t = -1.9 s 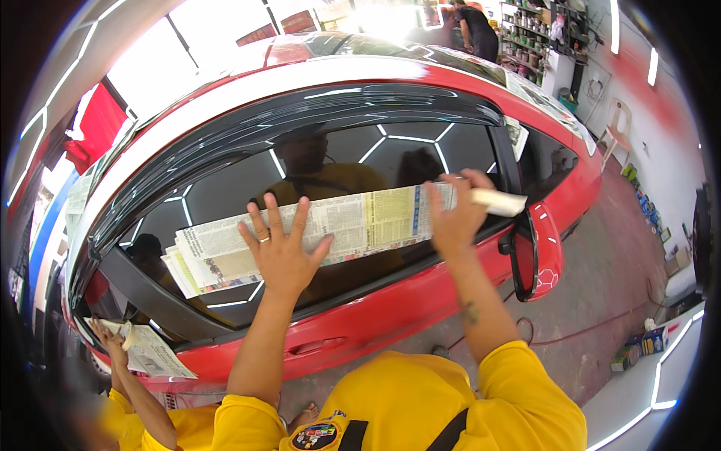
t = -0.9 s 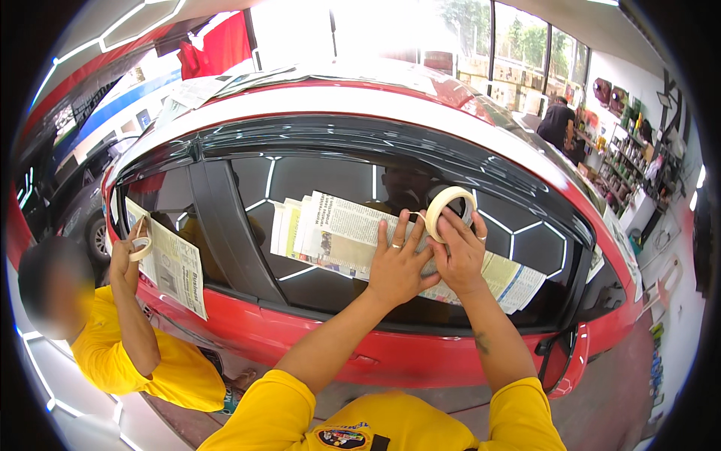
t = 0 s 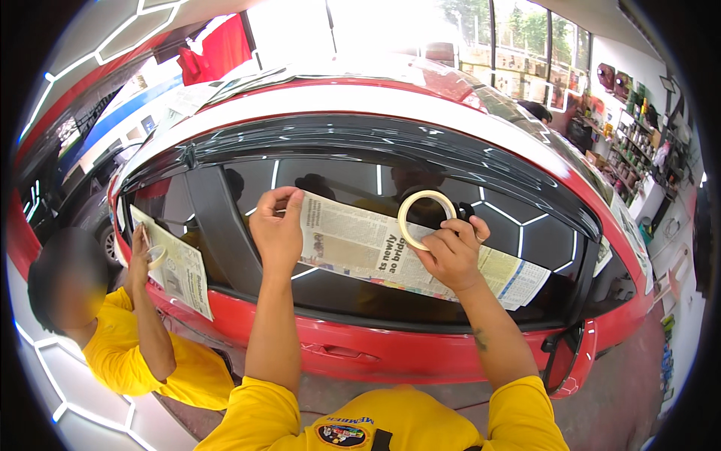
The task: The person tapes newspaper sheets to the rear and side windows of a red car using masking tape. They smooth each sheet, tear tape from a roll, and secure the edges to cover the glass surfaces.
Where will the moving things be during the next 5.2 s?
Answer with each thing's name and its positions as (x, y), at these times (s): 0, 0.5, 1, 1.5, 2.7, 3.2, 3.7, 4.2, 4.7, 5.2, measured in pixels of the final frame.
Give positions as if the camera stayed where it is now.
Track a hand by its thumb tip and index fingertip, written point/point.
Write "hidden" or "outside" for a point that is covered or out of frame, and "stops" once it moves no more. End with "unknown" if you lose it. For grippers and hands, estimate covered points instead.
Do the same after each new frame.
roll of masking tape: (427, 220) (429, 212) (425, 217) (422, 225) hidden hidden (532, 275) (529, 266) (577, 289) (566, 278)
left hand: (305, 195)/(303, 196) (304, 192)/(302, 193) (305, 193)/(302, 194) (352, 222)/(305, 191) (373, 227)/(316, 185) (374, 226)/(320, 187) (431, 257)/(400, 209) (430, 258)/(413, 209) (465, 274)/(471, 235) (500, 293)/(514, 255)
right hand: (417, 246)/(424, 245) (424, 237)/(432, 229) (420, 241)/(433, 237) (418, 247)/(424, 238) (471, 262)/(449, 234) (467, 261)/(449, 232) (523, 295)/(510, 280) (530, 284)/(517, 258) (570, 296)/(564, 281) (567, 287)/(556, 269)

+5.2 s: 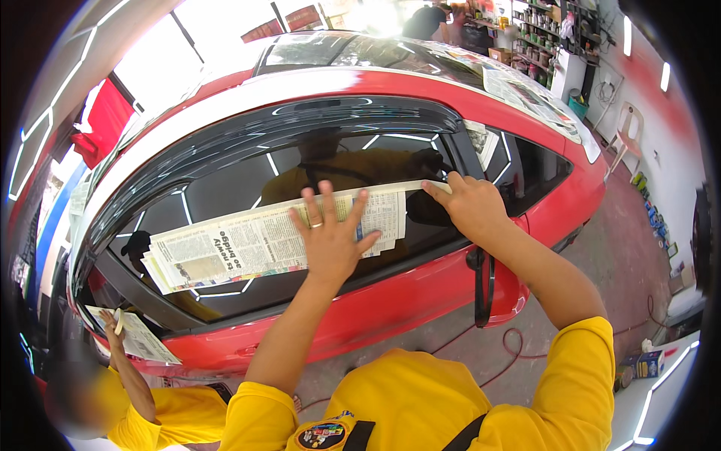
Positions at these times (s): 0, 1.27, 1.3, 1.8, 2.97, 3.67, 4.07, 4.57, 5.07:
roll of masking tape: (444, 188) (452, 330) (450, 329) (439, 341) (373, 287) (441, 161) (448, 160) (448, 157) (439, 169)
newspaper sheet with a dark photo: hidden (137, 120) (137, 120) (166, 108) (288, 341) (262, 239) (272, 233) stops
left hand: (375, 234)/(363, 192) (160, 237)/(138, 227) (144, 223)/(125, 215) (126, 150)/(129, 144) (247, 352)/(250, 333) (163, 251)/(160, 245) (161, 240)/(161, 238) (155, 247)/(158, 235) (153, 246)/(156, 233)
right hand: (451, 198)/(425, 184) (457, 303)/(471, 281) (455, 302)/(468, 281) (435, 324)/(451, 308) (345, 341)/(342, 329) (402, 196)/(404, 187) (412, 185)/(414, 179) (420, 187)/(411, 180) (414, 194)/(409, 189)

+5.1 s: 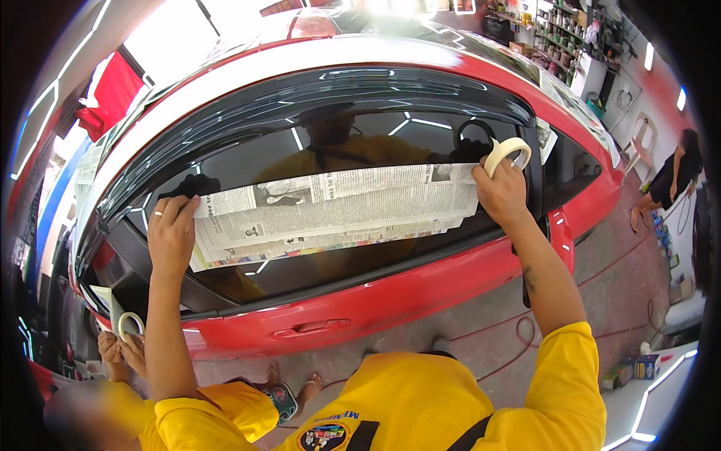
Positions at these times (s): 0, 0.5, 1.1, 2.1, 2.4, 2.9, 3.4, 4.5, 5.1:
roll of masking tape: (508, 157) (517, 162) (528, 183) (499, 213) (501, 210) (438, 219) (509, 210) (428, 196) (511, 198)
newspaper sheet with a dark photo: (338, 203) (337, 203) (339, 207) (348, 210) (347, 202) (347, 202) (353, 201) (322, 198) (338, 197)
left hand: (187, 212)/(193, 197) (185, 210)/(193, 198) (187, 212)/(188, 201) (360, 209)/(347, 168) (353, 211)/(352, 170) (354, 208)/(356, 166) (349, 209)/(349, 165) (291, 204)/(284, 162) (235, 219)/(197, 185)
right hand: (482, 177)/(479, 172) (487, 182)/(484, 176) (497, 192)/(487, 176) (437, 206)/(477, 173) (437, 204)/(477, 170) (378, 209)/(400, 170) (460, 189)/(484, 165) (371, 201)/(369, 165) (454, 186)/(479, 156)

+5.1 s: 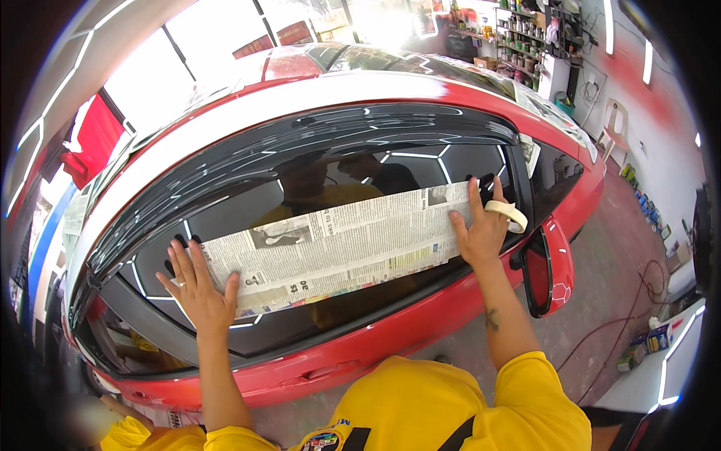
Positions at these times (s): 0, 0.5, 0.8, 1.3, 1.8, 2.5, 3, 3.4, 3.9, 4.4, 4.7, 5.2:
roll of masking tape: (506, 215) (511, 214) (511, 224) (432, 324) (415, 306) (422, 194) (450, 185) (481, 235) (343, 227) (316, 197) (302, 213) (311, 222)
newspaper sheet with a dark photo: (338, 240) (336, 241) (339, 245) (349, 307) (411, 382) (331, 266) (330, 251) (338, 249) (318, 250) (302, 254) (298, 261) (284, 269)
left hand: (234, 271)/(192, 239) (344, 257)/(326, 219) (348, 269)/(334, 233) (342, 307)/(328, 277) (374, 390)/(406, 368) (327, 274)/(302, 243) (302, 253)/(309, 224) (320, 256)/(307, 223) (334, 255)/(319, 221) (295, 253)/(264, 223) (261, 274)/(226, 250) (210, 264)/(207, 264)
right hand: (450, 213)/(470, 180) (456, 211)/(480, 177) (458, 226)/(477, 196) (408, 361)/(399, 357) (448, 382)/(430, 353) (379, 239)/(389, 229) (389, 218)/(407, 210) (427, 235)/(435, 210) (351, 255)/(353, 227) (316, 236)/(309, 220) (306, 248)/(293, 232) (313, 263)/(330, 244)

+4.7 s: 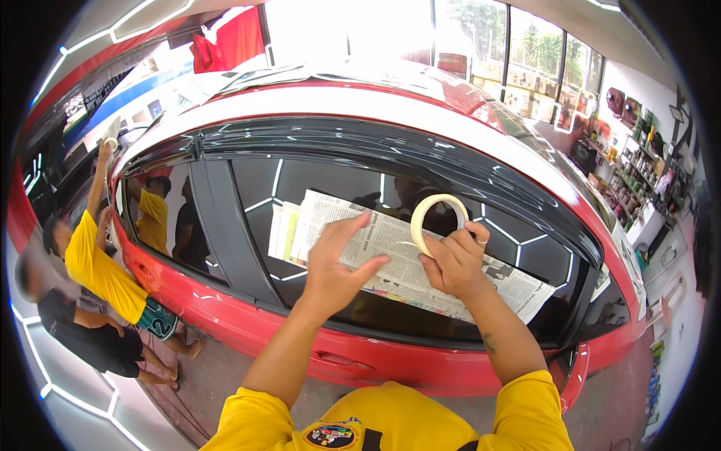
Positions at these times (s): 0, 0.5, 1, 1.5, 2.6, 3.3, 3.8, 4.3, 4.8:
roll of masking tape: (439, 225) (438, 236) (441, 227) (439, 220) (426, 221) (482, 254) (542, 297) (582, 331) (569, 302)
newspaper sheet with a dark photo: (411, 259) (396, 258) (395, 255) (388, 249) (395, 252) (405, 254) (416, 255) (444, 276) (446, 274)
left hand: (376, 250)/(364, 212) (337, 213)/(332, 211) (325, 195)/(323, 197) (317, 186)/(317, 188) (307, 196)/(279, 190) (372, 227)/(318, 177) (412, 250)/(388, 199) (424, 260)/(408, 210) (439, 271)/(440, 230)
right hand: (423, 253)/(424, 235) (417, 268)/(441, 262) (428, 255)/(447, 248) (431, 247)/(442, 233) (429, 253)/(433, 242) (485, 271)/(459, 246) (476, 273)/(457, 243) (575, 336)/(570, 323) (568, 311)/(560, 293)

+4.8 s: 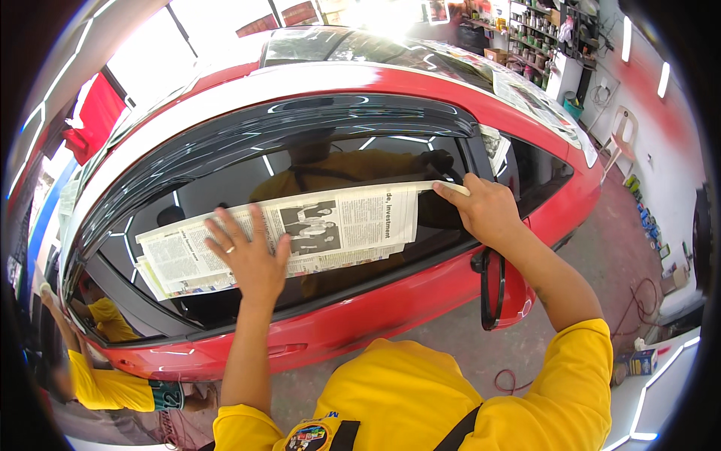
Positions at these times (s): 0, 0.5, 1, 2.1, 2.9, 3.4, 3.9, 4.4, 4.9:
roll of masking tape: (455, 189) (451, 181) (464, 239) (546, 238) (532, 224) (552, 245) (471, 284) (335, 330) (207, 425)
newspaper sheet with a dark photo: (287, 236) (281, 235) (264, 245) (276, 238) (271, 239) (265, 239) (242, 271) (243, 441) outside
left hand: (284, 235)/(251, 202) (395, 225)/(394, 182) (420, 223)/(421, 179) (155, 252)/(160, 243) (155, 237)/(164, 241) (147, 240)/(157, 243) (143, 266)/(143, 269) outside outside
right hand: (462, 199)/(435, 185) (457, 194)/(435, 182) (476, 233)/(468, 221) (547, 217)/(557, 202) (530, 209)/(540, 197) (553, 227)/(555, 212) (537, 201)/(540, 183) (328, 356)/(311, 340) outside/(231, 448)

